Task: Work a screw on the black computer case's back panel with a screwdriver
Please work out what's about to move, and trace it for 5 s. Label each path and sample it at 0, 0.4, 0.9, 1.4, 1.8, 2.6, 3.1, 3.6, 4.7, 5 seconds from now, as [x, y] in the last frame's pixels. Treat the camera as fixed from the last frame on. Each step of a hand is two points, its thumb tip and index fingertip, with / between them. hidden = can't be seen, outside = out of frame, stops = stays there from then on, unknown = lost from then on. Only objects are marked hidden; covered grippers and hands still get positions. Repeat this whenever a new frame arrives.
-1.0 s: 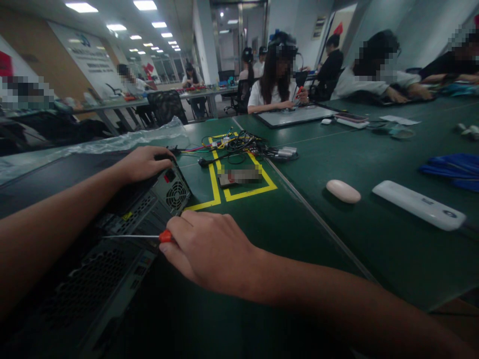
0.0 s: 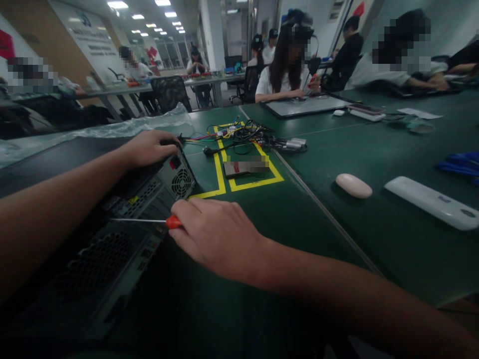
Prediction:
right hand: [175, 223]/[177, 222] [164, 226]/[176, 224] [179, 223]/[168, 217] [178, 221]/[172, 219] [178, 222]/[170, 220] [177, 223]/[163, 214] [178, 220]/[169, 215] [177, 220]/[174, 219] [179, 218]/[172, 217] [179, 219]/[176, 220]

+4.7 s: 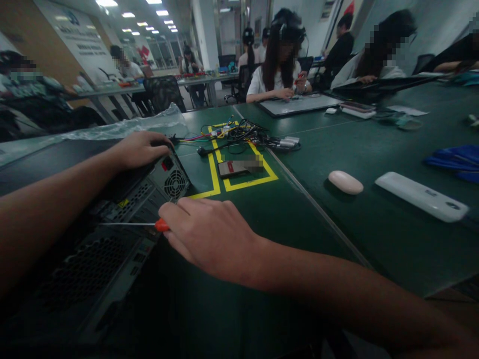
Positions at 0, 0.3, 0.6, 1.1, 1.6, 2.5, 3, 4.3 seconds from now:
right hand: [170, 219]/[163, 219] [170, 220]/[167, 222] [168, 220]/[167, 222] [158, 227]/[173, 225] [171, 221]/[168, 222] [170, 228]/[170, 230] [156, 232]/[171, 234] [167, 226]/[151, 218]

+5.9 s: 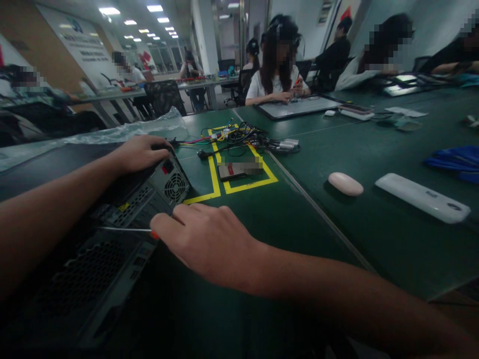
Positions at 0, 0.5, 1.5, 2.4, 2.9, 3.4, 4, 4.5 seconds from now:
right hand: [166, 228]/[164, 230] [165, 231]/[162, 232] [155, 248]/[165, 246] [151, 237]/[165, 239] [156, 233]/[162, 237] [155, 238]/[157, 235] [161, 232]/[163, 234] [157, 232]/[165, 234]

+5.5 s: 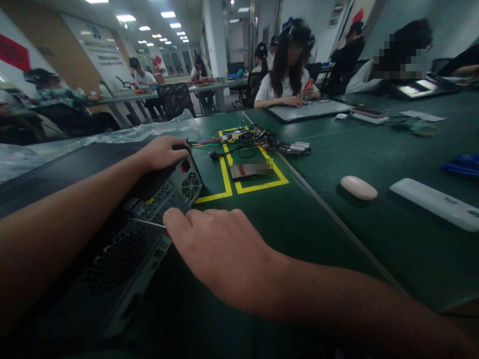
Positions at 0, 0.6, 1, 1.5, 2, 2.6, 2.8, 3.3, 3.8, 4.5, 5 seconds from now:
orange-handled screwdriver: [165, 228] [168, 229] [166, 230] [173, 226] [173, 223] [174, 224] [175, 225] [175, 225] [174, 226] [173, 231] [172, 230]
right hand: [178, 228]/[176, 233] [181, 225]/[178, 228] [180, 228]/[178, 230] [178, 229]/[184, 227] [188, 221]/[188, 227] [188, 221]/[185, 224] [190, 219]/[188, 223] [188, 222]/[190, 226] [187, 224]/[192, 229] [181, 233]/[188, 236] [184, 230]/[187, 234]

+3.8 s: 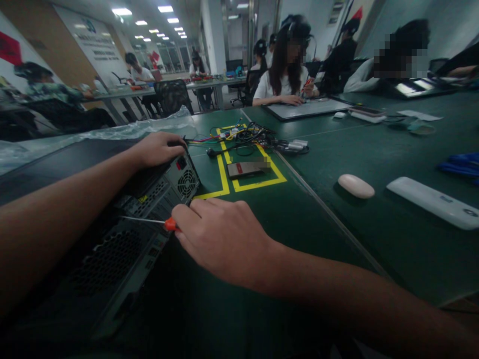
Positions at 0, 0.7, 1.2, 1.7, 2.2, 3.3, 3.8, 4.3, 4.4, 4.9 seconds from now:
right hand: [180, 222]/[186, 227] [174, 231]/[182, 235] [177, 228]/[180, 233] [175, 232]/[178, 235] [176, 227]/[181, 232] [182, 221]/[183, 227] [174, 220]/[186, 229] [177, 224]/[187, 230] stops

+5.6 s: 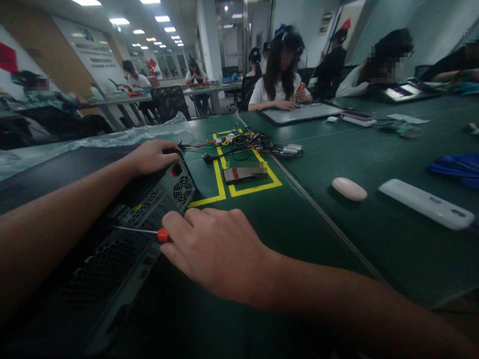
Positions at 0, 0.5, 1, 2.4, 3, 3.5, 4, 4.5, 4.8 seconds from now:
right hand: [167, 235]/[174, 233] [180, 232]/[175, 233] [178, 232]/[176, 234] [175, 236]/[176, 239] [168, 232]/[182, 241] [178, 227]/[177, 231] [172, 228]/[179, 231] [175, 230]/[180, 234] [168, 237]/[180, 241]

